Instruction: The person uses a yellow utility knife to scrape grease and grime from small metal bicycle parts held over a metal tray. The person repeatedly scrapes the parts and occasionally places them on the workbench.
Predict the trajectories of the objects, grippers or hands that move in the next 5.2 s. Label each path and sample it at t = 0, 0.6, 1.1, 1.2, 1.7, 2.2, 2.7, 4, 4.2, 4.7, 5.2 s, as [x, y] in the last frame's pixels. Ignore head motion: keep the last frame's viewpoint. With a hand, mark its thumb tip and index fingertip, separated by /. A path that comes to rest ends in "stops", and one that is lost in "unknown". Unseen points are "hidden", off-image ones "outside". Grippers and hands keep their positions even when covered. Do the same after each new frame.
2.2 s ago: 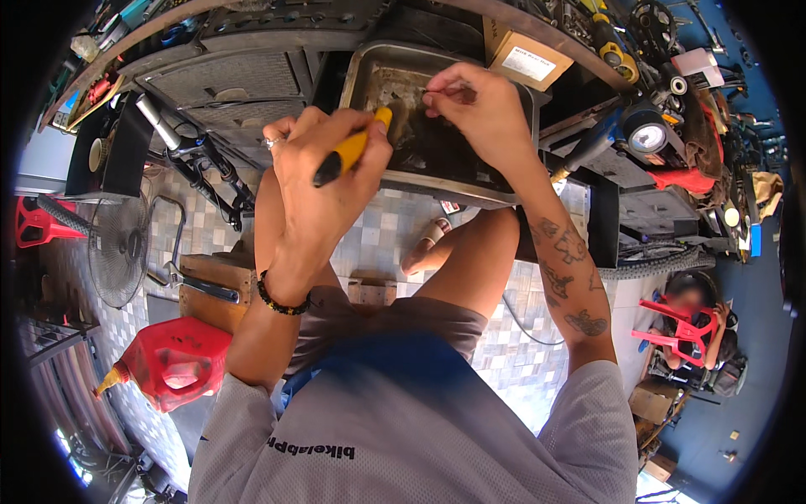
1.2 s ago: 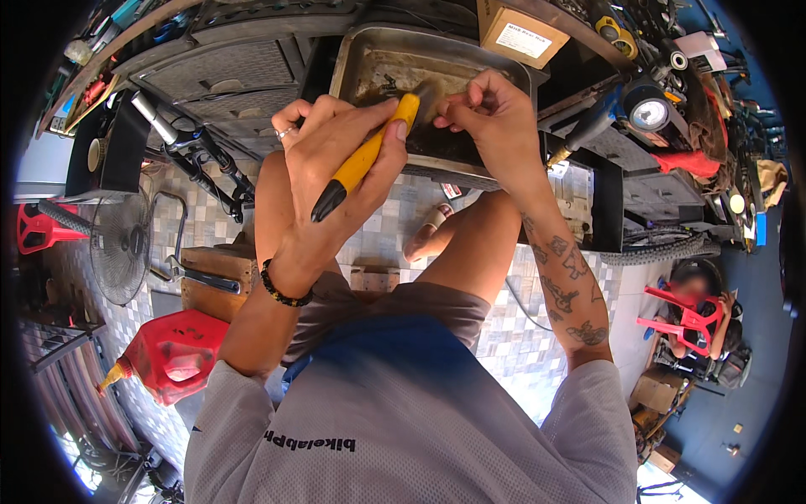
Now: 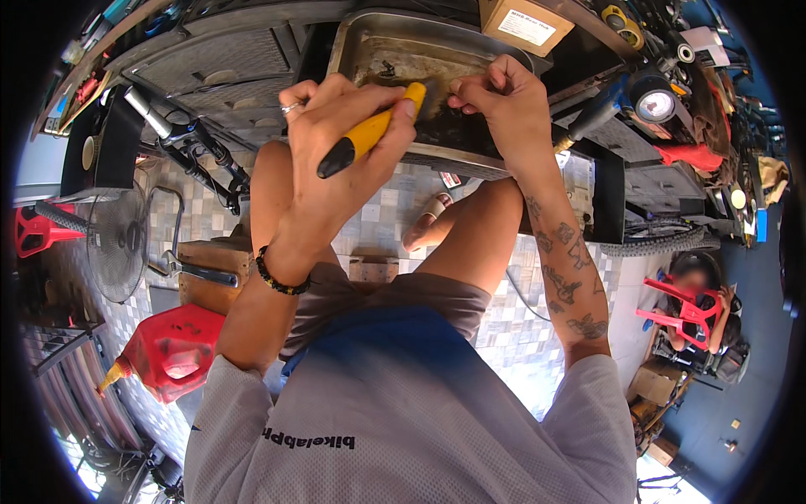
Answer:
yellow-handled brush with black tip: [375, 126] [367, 108] [380, 116] [369, 113] [377, 112] [380, 106] [390, 126] [407, 137] [407, 133] [408, 132] [396, 131]
small metal bicycle part: [450, 97] [459, 97] [462, 95] [463, 86] [470, 80] [462, 87] [466, 76] [465, 93] [467, 79] [468, 81] [459, 80]
left hand: [407, 106]/[401, 94] [395, 96]/[397, 81] [396, 109]/[404, 82] [390, 110]/[400, 84] [398, 111]/[399, 91] [409, 100]/[407, 85] [409, 116]/[405, 91] [426, 126]/[421, 101] [422, 122]/[417, 105] [422, 111]/[420, 93] [419, 117]/[412, 89]
right hand: [455, 86]/[486, 90] [466, 84]/[490, 85] [469, 86]/[482, 72] [475, 83]/[485, 68] [477, 84]/[476, 60] [474, 82]/[463, 75] [473, 73]/[466, 64] [465, 85]/[477, 74] [472, 79]/[477, 64] [462, 83]/[463, 76] [466, 79]/[462, 71]

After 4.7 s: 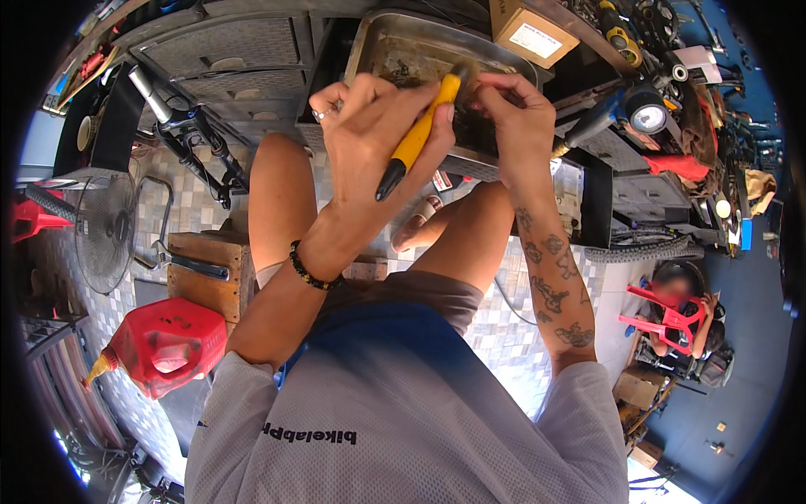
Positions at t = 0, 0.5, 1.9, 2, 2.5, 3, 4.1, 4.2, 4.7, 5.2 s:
yellow-handled brush with black tip: [424, 129] [413, 127] [399, 121] [393, 114] [397, 113] [375, 86] [385, 101] [378, 100] [362, 102] [400, 136]
small metal bicycle part: [476, 86] [468, 85] [473, 78] [473, 83] [467, 100] [466, 102] [463, 98] [461, 98] [461, 93] [466, 87]
left hand: [439, 110]/[439, 93] [434, 115]/[431, 88] [416, 115]/[410, 95] [419, 112]/[415, 88] [416, 112]/[425, 85] [399, 75]/[408, 80] [408, 92]/[401, 89] [408, 87]/[402, 86] [399, 82]/[395, 87] [419, 111]/[420, 98]
right hand: [471, 88]/[471, 81] [475, 84]/[471, 76] [478, 85]/[474, 67] [475, 90]/[473, 71] [466, 101]/[460, 87] [470, 103]/[463, 86] [463, 104]/[466, 71] [463, 104]/[467, 69] [466, 97]/[462, 81] [468, 87]/[465, 79]

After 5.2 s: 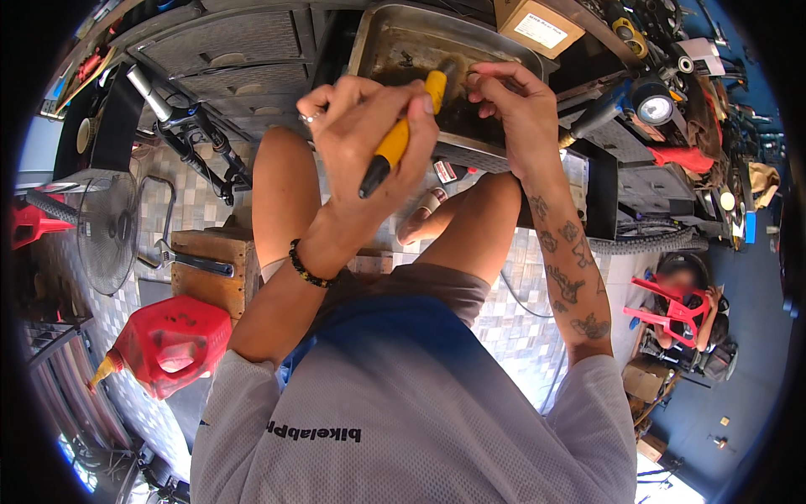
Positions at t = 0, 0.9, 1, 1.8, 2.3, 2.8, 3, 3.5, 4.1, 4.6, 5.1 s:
yellow-handled brush with black tip: [407, 127] [388, 121] [390, 118] [381, 108] [381, 130] [382, 131] [345, 114] [340, 108] [347, 106] [353, 104] [394, 122]
small metal bicycle part: [471, 78] [473, 78] [472, 78] [481, 67] outside hidden hidden hidden hidden hidden hidden
small metal bicycle part: hidden hidden hidden hidden hidden hidden hidden hidden hidden [417, 58] [461, 68]
left hand: [426, 102]/[427, 89] [416, 105]/[411, 91] [417, 104]/[413, 90] [412, 99]/[407, 86] [394, 119]/[390, 101] [399, 124]/[391, 100] [366, 99]/[361, 91] [357, 89]/[350, 97] [357, 89]/[350, 91] [369, 88]/[362, 91] [413, 101]/[410, 80]
right hand: [473, 78]/[471, 69] [473, 79]/[467, 76] [472, 79]/[465, 75] [483, 71]/[474, 67] outside outside unknown

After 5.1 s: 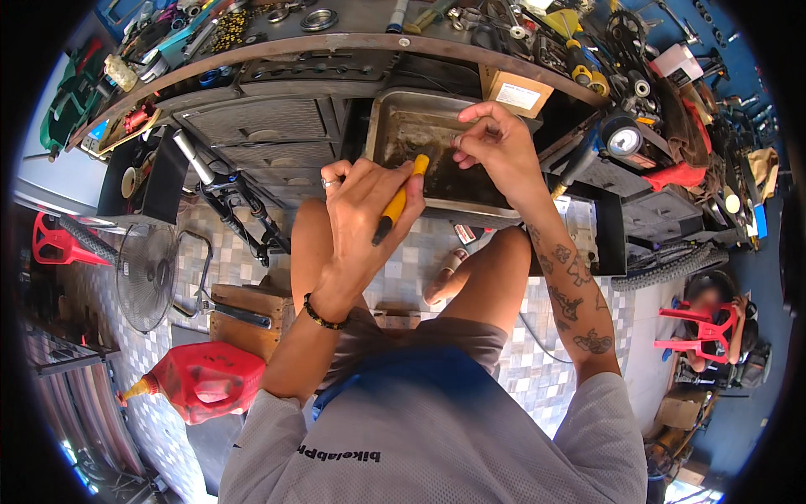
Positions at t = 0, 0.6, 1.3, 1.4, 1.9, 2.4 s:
yellow-handled brush with black tip: [403, 195] [417, 190] [404, 187] [400, 183] [395, 170] [394, 179]
left hand: [417, 178]/[412, 161] [429, 181]/[427, 170] [419, 175]/[417, 165] [414, 173]/[410, 166] [412, 164]/[412, 147] [407, 175]/[408, 157]
right hand: [453, 145]/[454, 124] [466, 148]/[467, 132] [466, 147]/[462, 135] stops

